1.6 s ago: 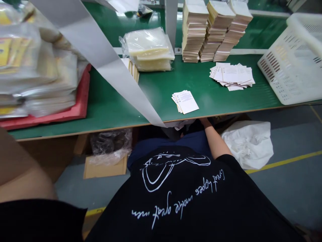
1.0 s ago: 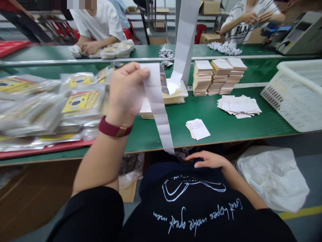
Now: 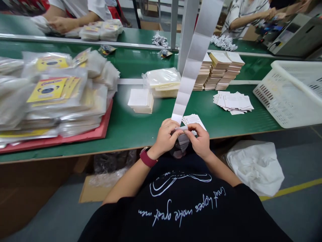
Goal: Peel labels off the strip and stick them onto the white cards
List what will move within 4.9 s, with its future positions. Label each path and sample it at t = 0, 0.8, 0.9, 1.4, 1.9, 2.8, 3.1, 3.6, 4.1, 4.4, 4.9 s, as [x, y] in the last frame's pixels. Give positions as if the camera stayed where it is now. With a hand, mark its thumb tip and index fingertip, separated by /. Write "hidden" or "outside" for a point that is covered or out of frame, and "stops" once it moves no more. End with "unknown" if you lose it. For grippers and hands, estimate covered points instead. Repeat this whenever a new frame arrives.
long white label strip: [190, 74] [189, 81] [195, 79] [186, 83] [186, 86] [186, 83] [186, 88] [187, 88] [182, 89] [189, 89] [200, 90]
white sticker label: [184, 128] [219, 121] [211, 120] [199, 126] [198, 126] [197, 127] hidden hidden hidden hidden hidden
white printed card: [195, 123] [195, 123] [195, 123] [195, 123] [195, 123] [196, 123] [209, 126] [217, 124] [220, 121] stops
left hand: [183, 130]/[181, 133] [182, 135]/[191, 131] [191, 140]/[196, 134] [194, 138]/[197, 134] [194, 139]/[197, 134] [191, 135]/[196, 129] [183, 128]/[185, 124] [186, 135]/[182, 127] [190, 126]/[183, 128] [193, 131]/[190, 134] [194, 129]/[188, 139]
right hand: [186, 131]/[186, 129] [227, 124]/[224, 123] [218, 122]/[215, 122] [204, 123]/[203, 125] [202, 123]/[202, 126] [199, 134]/[200, 126] [215, 132]/[216, 125] [211, 139]/[217, 128] [195, 142]/[195, 132] [198, 137]/[197, 129] [201, 141]/[195, 140]

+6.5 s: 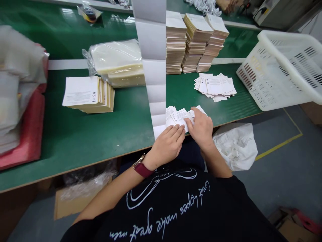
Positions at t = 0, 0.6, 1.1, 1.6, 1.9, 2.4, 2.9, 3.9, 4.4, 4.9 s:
long white label strip: [155, 74] [154, 69] [157, 77] [152, 88] [149, 86] [148, 72] [141, 62] [151, 71] [145, 76] [146, 76]
white sticker label: hidden hidden hidden hidden [168, 154] [180, 120] [181, 132] [175, 129] [174, 131] hidden
white printed card: [182, 120] [187, 133] [209, 107] [206, 109] stops
left hand: [182, 140]/[186, 131] [179, 143]/[186, 137] [159, 153]/[157, 148] [170, 149]/[173, 153] [169, 147]/[164, 161] [159, 133]/[163, 134] [155, 126]/[161, 121] [157, 136]/[168, 131] [159, 136]/[171, 129] [157, 136]/[167, 129]
right hand: [186, 116]/[191, 110] [193, 138]/[185, 132] [203, 125]/[210, 106] [176, 155]/[173, 151] [175, 153]/[171, 154] [183, 114]/[182, 116] [183, 127]/[183, 128] [178, 124]/[178, 125] [177, 124]/[177, 125] [181, 119]/[186, 109]

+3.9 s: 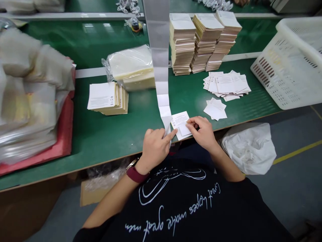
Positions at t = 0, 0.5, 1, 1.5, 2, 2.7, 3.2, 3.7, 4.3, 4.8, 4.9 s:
long white label strip: [161, 74] [156, 79] [157, 79] [158, 79] [152, 79] [154, 83] [162, 81] stops
white sticker label: hidden hidden hidden hidden hidden [178, 138] [212, 133] [192, 128] hidden hidden hidden
white printed card: [182, 125] [182, 125] [182, 126] [192, 124] [215, 110] [213, 111] [213, 111] [213, 111] [213, 111] hidden hidden
white printed card: hidden hidden hidden [189, 125] [189, 125] [189, 125] [189, 125] [189, 125] [189, 124] [212, 107] [213, 108]
left hand: [168, 136]/[177, 132] [169, 136]/[180, 130] [167, 136]/[176, 129] [165, 132]/[170, 128] [163, 131]/[167, 129] [179, 141]/[175, 128] [182, 140]/[180, 145] [182, 143]/[184, 144] [181, 142]/[184, 143] [177, 136]/[181, 135] [176, 134]/[181, 133]
right hand: [187, 124]/[187, 125] [186, 124]/[186, 126] [190, 120]/[196, 109] [198, 130]/[196, 130] [218, 120]/[212, 113] [186, 139]/[182, 139] [221, 131]/[217, 127] [193, 123]/[194, 124] [200, 119]/[203, 110] [219, 122]/[213, 112] [209, 125]/[211, 111]

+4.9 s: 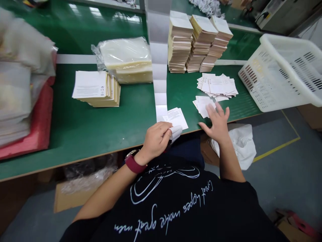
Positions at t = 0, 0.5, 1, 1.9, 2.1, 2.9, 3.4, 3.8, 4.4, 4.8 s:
long white label strip: [160, 73] [160, 80] [160, 77] [159, 77] [159, 75] [159, 76] [160, 75] [164, 73] [159, 65] [159, 70]
white sticker label: hidden hidden hidden hidden hidden hidden hidden hidden [174, 142] [183, 128]
white printed card: [178, 119] [178, 119] [176, 121] [174, 120] [175, 120] [177, 119] [208, 105] stops
left hand: [170, 129]/[174, 128] [166, 129]/[175, 120] [167, 138]/[172, 138] [169, 138]/[173, 140] [170, 138]/[173, 137] [166, 136]/[163, 143] [162, 132]/[162, 138] [170, 134]/[169, 144] [166, 140]/[175, 139] [169, 141]/[174, 141]
right hand: [201, 122]/[203, 109] [181, 127]/[178, 123] unknown

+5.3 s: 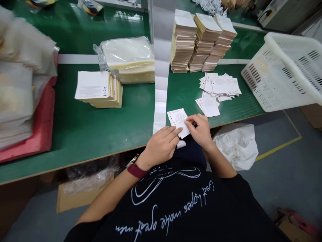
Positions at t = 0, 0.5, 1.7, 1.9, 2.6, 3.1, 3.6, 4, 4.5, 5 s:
long white label strip: [162, 74] [163, 71] [167, 24] [168, 19] [165, 15] outside [168, 34] [163, 53] [160, 65] [175, 46]
white printed card: [209, 106] [209, 106] [198, 106] [195, 108] [191, 116] [236, 82] hidden hidden hidden hidden
white printed card: [179, 122] [180, 123] [201, 102] [199, 105] [200, 118] [237, 82] [228, 86] hidden hidden hidden
left hand: [174, 142]/[179, 142] [173, 143]/[179, 142] [172, 141]/[176, 142] [171, 141]/[176, 142] [171, 141]/[175, 142] [171, 140]/[175, 142] [161, 128]/[168, 133] [156, 156]/[163, 140] outside [176, 148]/[163, 155]
right hand: [186, 122]/[186, 124] [190, 132]/[184, 124] [192, 117]/[195, 103] [192, 118]/[197, 100] [193, 134]/[192, 116] [236, 98]/[234, 84] [219, 95]/[219, 86] [174, 158]/[169, 153] [174, 163]/[170, 154] [179, 147]/[176, 144]

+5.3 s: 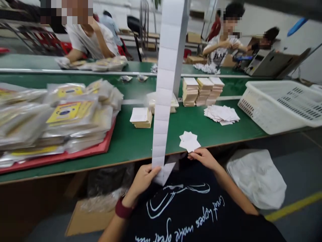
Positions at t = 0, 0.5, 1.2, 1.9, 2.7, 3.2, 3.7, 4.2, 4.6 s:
long white label strip: [164, 97] [189, 107] [188, 105] [188, 92] stops
small pile of white cards: [189, 141] [189, 141] [192, 142] [196, 143] [196, 132] stops
thick stack of yellow-edged cards: [141, 118] [141, 118] [141, 118] [141, 118] [142, 118] [143, 119] [145, 120] [149, 121] [145, 123]
left hand: [163, 168]/[163, 177] [184, 169]/[181, 174] [180, 150]/[181, 148] [164, 133]/[157, 124] [145, 120]/[138, 110] [149, 126]/[142, 112] [146, 106]/[143, 115] [151, 112]/[144, 116] [149, 124]/[134, 111]
right hand: [189, 155]/[188, 160] [185, 158]/[183, 161] [196, 152]/[192, 147] [200, 150]/[196, 145] [196, 140]/[196, 135] [199, 140]/[199, 132] [154, 121]/[154, 118] [150, 122]/[152, 116] [142, 130]/[154, 110]

